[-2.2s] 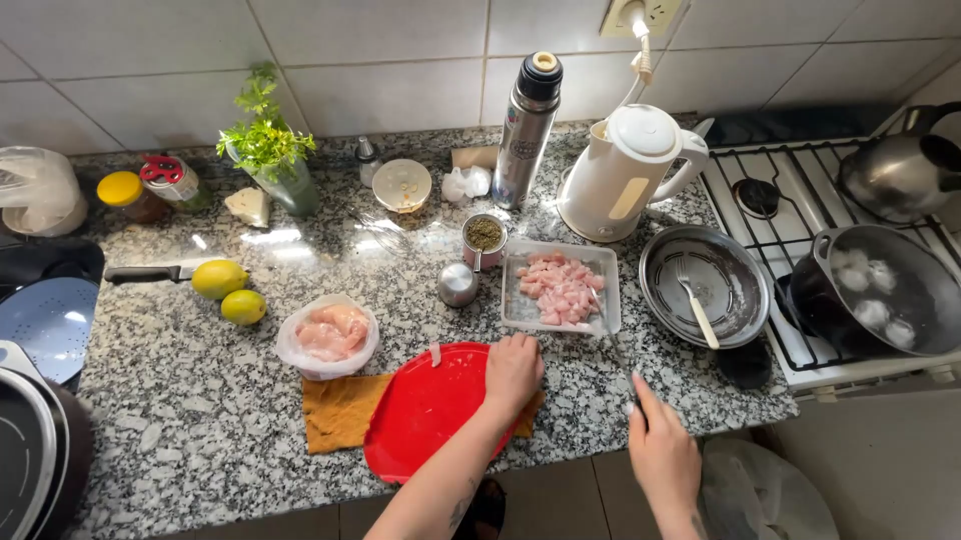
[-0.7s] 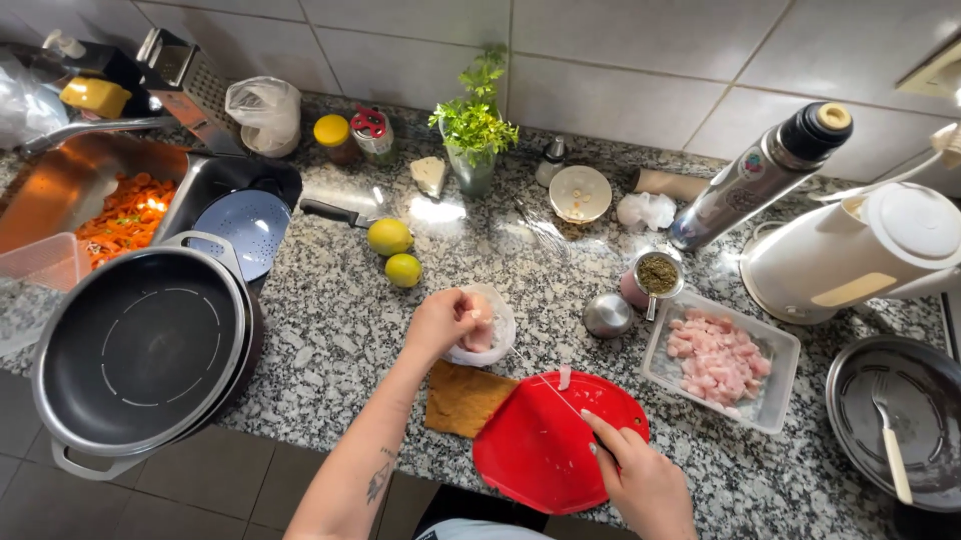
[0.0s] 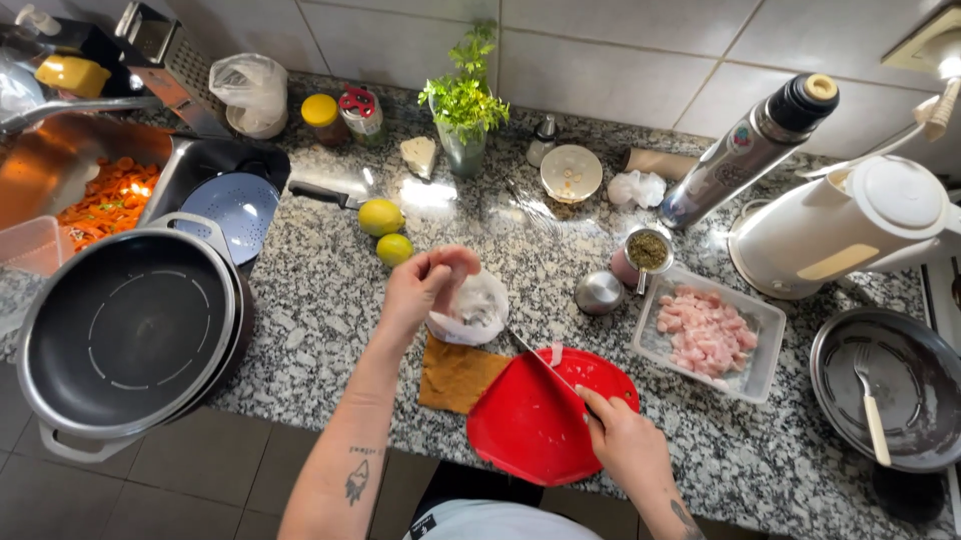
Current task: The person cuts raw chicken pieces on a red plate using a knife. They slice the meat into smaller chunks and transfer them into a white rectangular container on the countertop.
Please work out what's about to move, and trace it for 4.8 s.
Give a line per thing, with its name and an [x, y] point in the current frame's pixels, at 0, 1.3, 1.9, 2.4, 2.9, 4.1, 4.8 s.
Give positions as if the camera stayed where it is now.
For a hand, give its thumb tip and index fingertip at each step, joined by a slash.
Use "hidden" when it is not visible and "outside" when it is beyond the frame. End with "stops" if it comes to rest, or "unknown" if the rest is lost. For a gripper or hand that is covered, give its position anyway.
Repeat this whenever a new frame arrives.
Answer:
large black-handled kitchen knife: [553, 375] [649, 470] [593, 466] [591, 435] [601, 429] [664, 469] [613, 445]
raw chicken breast: [453, 279] [589, 453] [582, 436] [584, 415] [558, 426] [506, 433] [506, 433]
bunch of cut raw chicken pieces: hidden hidden hidden hidden [616, 430] [585, 427] [596, 417]
left hand: [448, 273]/[459, 261] [578, 414]/[576, 410] [587, 470]/[582, 454] [582, 450]/[573, 445] [568, 473]/[550, 461] [574, 437]/[575, 432] [600, 438]/[602, 433]
right hand: [592, 416]/[581, 390] [671, 539]/[669, 497] [605, 530]/[622, 518] [603, 494]/[617, 483] [612, 491]/[632, 472] [672, 536]/[682, 522] [622, 504]/[638, 495]

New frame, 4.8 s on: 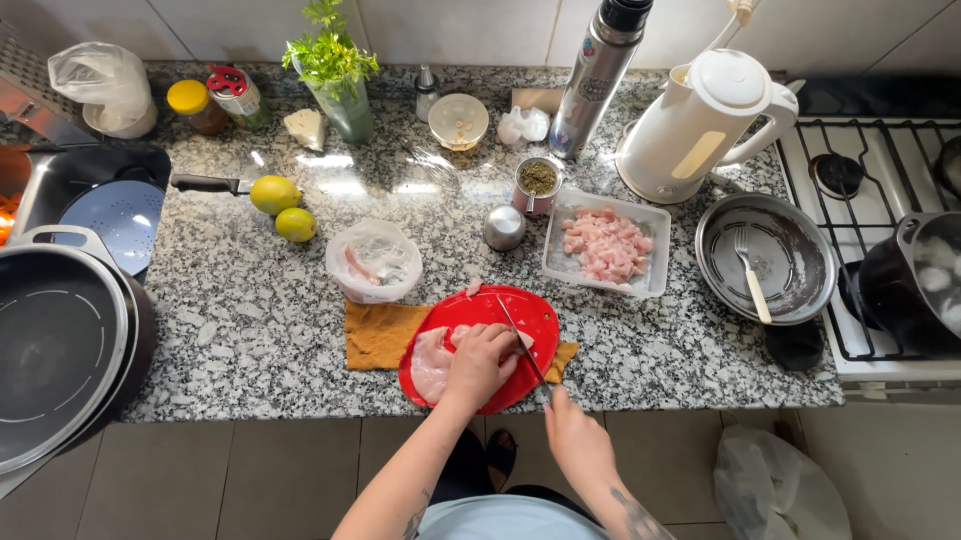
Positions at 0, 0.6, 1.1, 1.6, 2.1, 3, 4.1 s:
large black-handled kitchen knife: [530, 360] [518, 335] [486, 323] [508, 335] [478, 317] [496, 347] [501, 357]
bunch of cut raw chicken pieces: [514, 341] [498, 335] [489, 344] [493, 346] [502, 340] [502, 335] [502, 330]
left hand: [513, 353]/[514, 347] [492, 346]/[492, 334] [491, 354]/[493, 345] [482, 361]/[482, 340] stops
right hand: [546, 410]/[559, 399] [535, 385]/[549, 368] [504, 366]/[511, 351] [525, 377]/[532, 357] [492, 361]/[504, 350] [517, 400]/[529, 380] [527, 412]/[536, 394]

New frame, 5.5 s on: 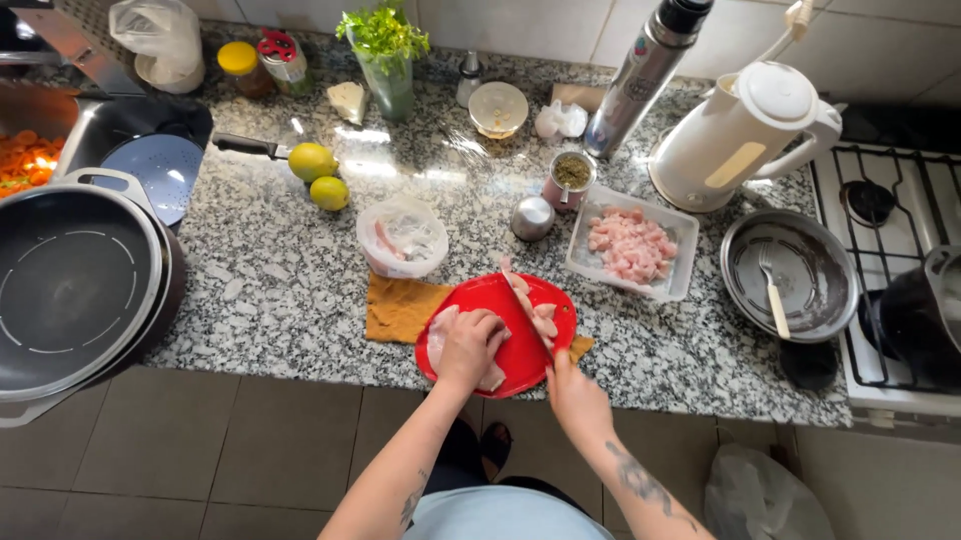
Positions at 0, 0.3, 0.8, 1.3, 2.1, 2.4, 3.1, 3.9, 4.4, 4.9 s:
large black-handled kitchen knife: [535, 327] [507, 339] [507, 335] [551, 330] [528, 358] [502, 311] [554, 343] [527, 338] [563, 343] [510, 301]
left hand: [505, 331]/[501, 330] [491, 340]/[492, 334] [492, 334]/[489, 330] [484, 348]/[488, 351] [506, 338]/[505, 335] [504, 340]/[506, 330] [510, 341]/[525, 336] [485, 315]/[496, 305] [494, 329]/[504, 314] [509, 327]/[509, 320]
right hand: [546, 373]/[563, 353] [527, 392]/[541, 372] [525, 381]/[540, 359] [563, 383]/[571, 373] [543, 411]/[556, 406] [514, 362]/[526, 341] [566, 395]/[580, 391] [539, 383]/[551, 381] [572, 391]/[584, 383] [520, 346]/[531, 337]

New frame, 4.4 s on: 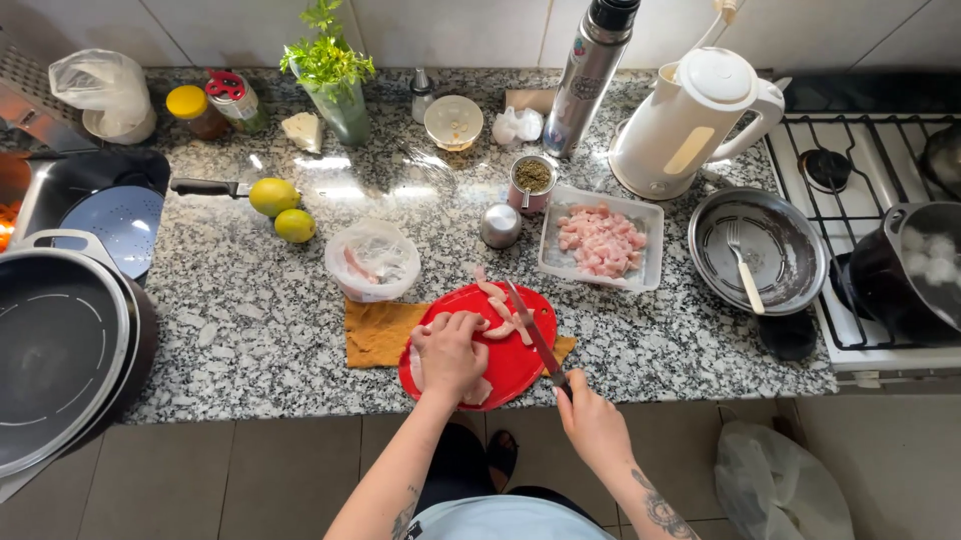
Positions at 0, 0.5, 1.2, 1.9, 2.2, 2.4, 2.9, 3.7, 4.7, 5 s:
large black-handled kitchen knife: [542, 348] [487, 312] [544, 349] [503, 328] [507, 352] [491, 321] [541, 332] [524, 348] [520, 334] [563, 327]
left hand: [471, 343]/[480, 327] [487, 338]/[487, 332] [494, 319]/[503, 307] [491, 330]/[486, 330] [487, 334]/[483, 329] [488, 336]/[485, 334] [506, 320]/[500, 310] [497, 325]/[494, 319] [487, 329]/[486, 303] [482, 325]/[497, 305]
right hand: [557, 395]/[568, 386] [501, 356]/[512, 346] [558, 401]/[568, 391] [522, 380]/[534, 357] [528, 402]/[539, 383] [506, 372]/[519, 359] [555, 387]/[565, 378] [543, 401]/[554, 383] [534, 383]/[550, 366] [573, 377]/[585, 368]

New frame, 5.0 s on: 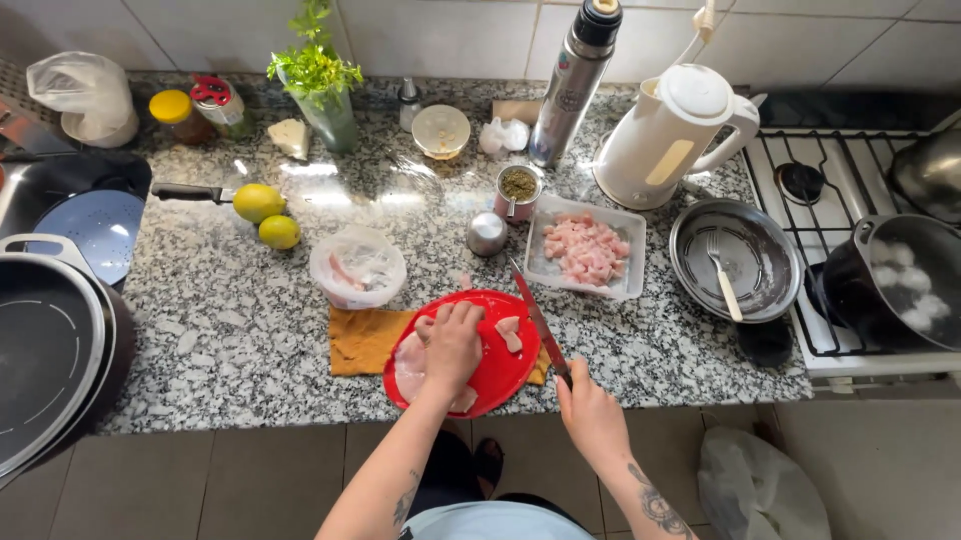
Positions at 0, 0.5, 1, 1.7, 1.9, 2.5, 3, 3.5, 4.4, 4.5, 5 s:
large black-handled kitchen knife: [547, 334] [511, 358] [509, 347] [531, 336] [540, 341] [530, 355] [534, 351] [517, 310] [575, 356] [555, 368] [519, 343]
bunch of cut raw chicken pieces: [480, 324] [464, 331] [464, 334] [459, 328] [459, 325] [453, 326] stops
left hand: [466, 333]/[481, 313] [490, 348]/[485, 346] [490, 347]/[480, 340] [520, 356]/[514, 327] [491, 333]/[492, 321] [503, 330]/[504, 325] [512, 329]/[507, 323] [514, 335]/[513, 324] [514, 343]/[521, 347] [511, 347]/[506, 351] [509, 338]/[503, 337]
right hand: [555, 384]/[567, 375] [535, 414]/[545, 393] [526, 394]/[536, 378] [543, 386]/[555, 373] [551, 390]/[565, 379] [549, 407]/[561, 396] [551, 403]/[564, 390] [530, 365]/[542, 348] [595, 409]/[601, 399] [574, 415]/[578, 408] [531, 388]/[545, 381]

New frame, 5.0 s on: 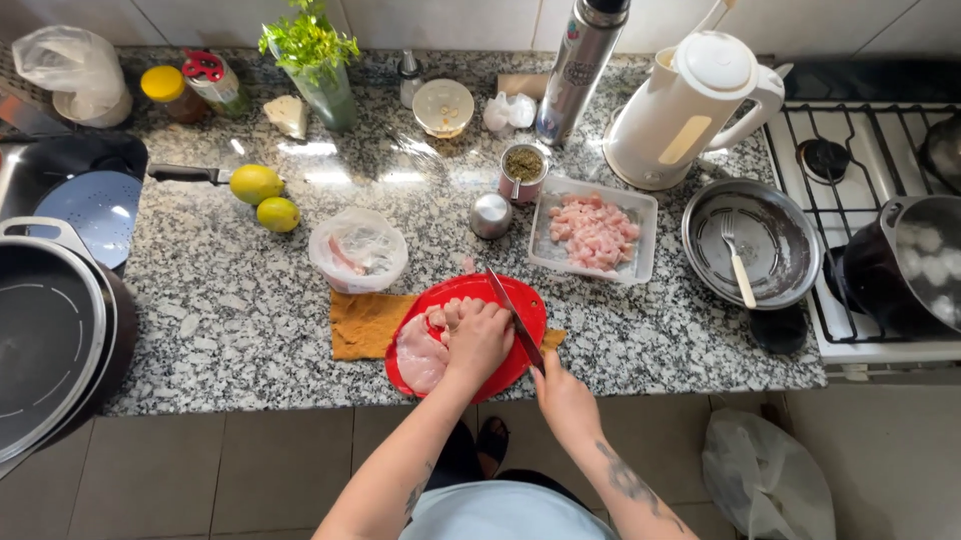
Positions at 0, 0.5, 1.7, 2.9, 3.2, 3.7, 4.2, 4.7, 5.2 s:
large black-handled kitchen knife: [521, 328] [520, 331] [531, 355] [533, 358] [524, 361] [629, 320] [611, 354] [637, 292] [638, 263]
bunch of cut raw chicken pieces: [453, 315] [451, 316] [497, 298] [591, 230] hidden hidden hidden hidden hidden
left hand: [510, 324]/[504, 322] [504, 331]/[499, 330] [496, 317]/[494, 280] [482, 331]/[462, 293] [505, 313]/[506, 282] [461, 276]/[465, 276] [534, 297]/[527, 293] [551, 243]/[566, 213] [496, 279]/[497, 245]
right hand: [532, 374]/[547, 367] [536, 379]/[551, 365] [540, 372]/[538, 332] [555, 389]/[550, 350] [534, 380]/[531, 345] [634, 380]/[633, 336] [620, 406]/[622, 373] [646, 341]/[646, 312] [658, 308]/[651, 280]

